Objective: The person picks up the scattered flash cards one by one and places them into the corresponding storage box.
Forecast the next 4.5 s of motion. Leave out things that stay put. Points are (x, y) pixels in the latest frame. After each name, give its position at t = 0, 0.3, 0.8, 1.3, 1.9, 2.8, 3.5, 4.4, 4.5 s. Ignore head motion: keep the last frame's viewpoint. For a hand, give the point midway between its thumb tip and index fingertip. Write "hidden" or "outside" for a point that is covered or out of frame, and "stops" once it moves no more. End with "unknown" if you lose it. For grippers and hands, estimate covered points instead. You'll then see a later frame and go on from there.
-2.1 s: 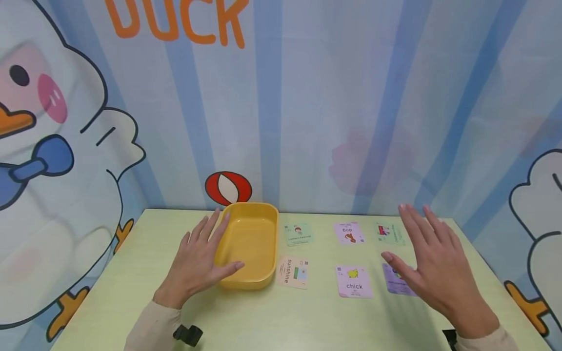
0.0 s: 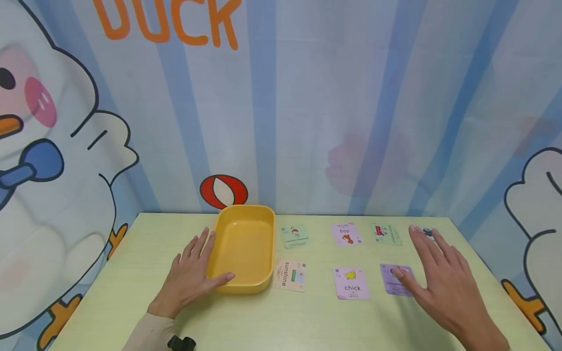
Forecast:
right hand: (392, 244) (395, 245) (399, 247) (403, 248) (406, 251) (409, 250) (416, 247) (420, 253) (420, 253)

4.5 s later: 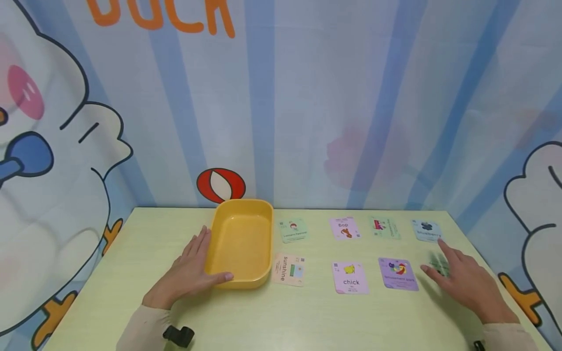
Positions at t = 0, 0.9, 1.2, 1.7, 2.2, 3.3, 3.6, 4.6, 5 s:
right hand: (419, 248) (418, 256) (420, 258) (422, 261) (424, 264) stops

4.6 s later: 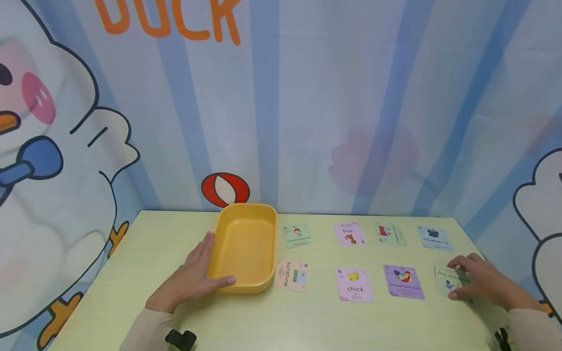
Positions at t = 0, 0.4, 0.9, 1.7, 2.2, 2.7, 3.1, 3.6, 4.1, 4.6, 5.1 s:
right hand: (433, 271) (434, 270) (436, 267) (437, 263) (441, 261) (441, 262) (441, 260) (440, 258) (440, 256) (438, 255) (435, 253)

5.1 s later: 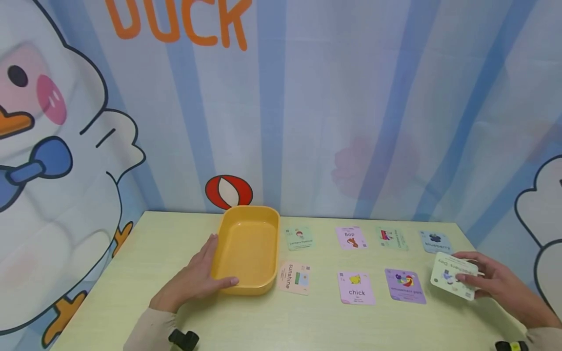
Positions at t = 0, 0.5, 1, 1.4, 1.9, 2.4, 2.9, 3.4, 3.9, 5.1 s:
light green flash card with a blue figure: (454, 276) (451, 275) (447, 271) (443, 268) (439, 267) (436, 266) (429, 264) (422, 261) (418, 261) (408, 258)
right hand: (437, 257) (435, 256) (433, 255) (430, 253) (425, 251) (422, 250) (418, 246) (412, 244) (408, 244) (399, 241)

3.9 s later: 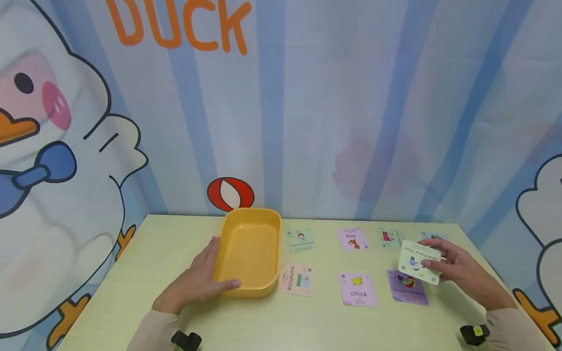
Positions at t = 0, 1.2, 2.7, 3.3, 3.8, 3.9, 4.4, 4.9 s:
light green flash card with a blue figure: (420, 262) (410, 258) (392, 257) (382, 256) (376, 257) (374, 257) (369, 256) (364, 256)
right hand: (410, 245) (400, 242) (385, 241) (375, 240) (370, 241) (369, 240) (363, 240) (359, 240)

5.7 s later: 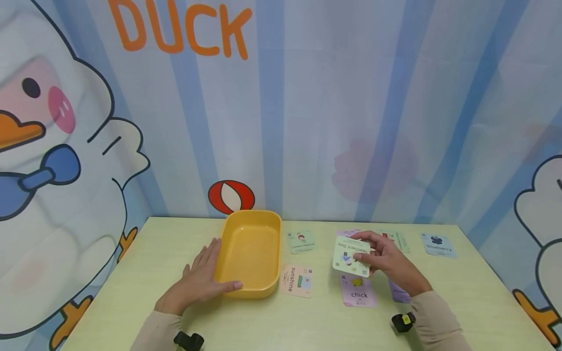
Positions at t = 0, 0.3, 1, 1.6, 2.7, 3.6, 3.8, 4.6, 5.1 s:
light green flash card with a blue figure: (351, 256) (346, 257) (332, 256) (323, 255) (303, 256) (289, 261) (286, 262) (276, 264) (273, 264)
right hand: (347, 240) (342, 240) (329, 241) (321, 239) (302, 242) (289, 246) (286, 247) (277, 249) (275, 249)

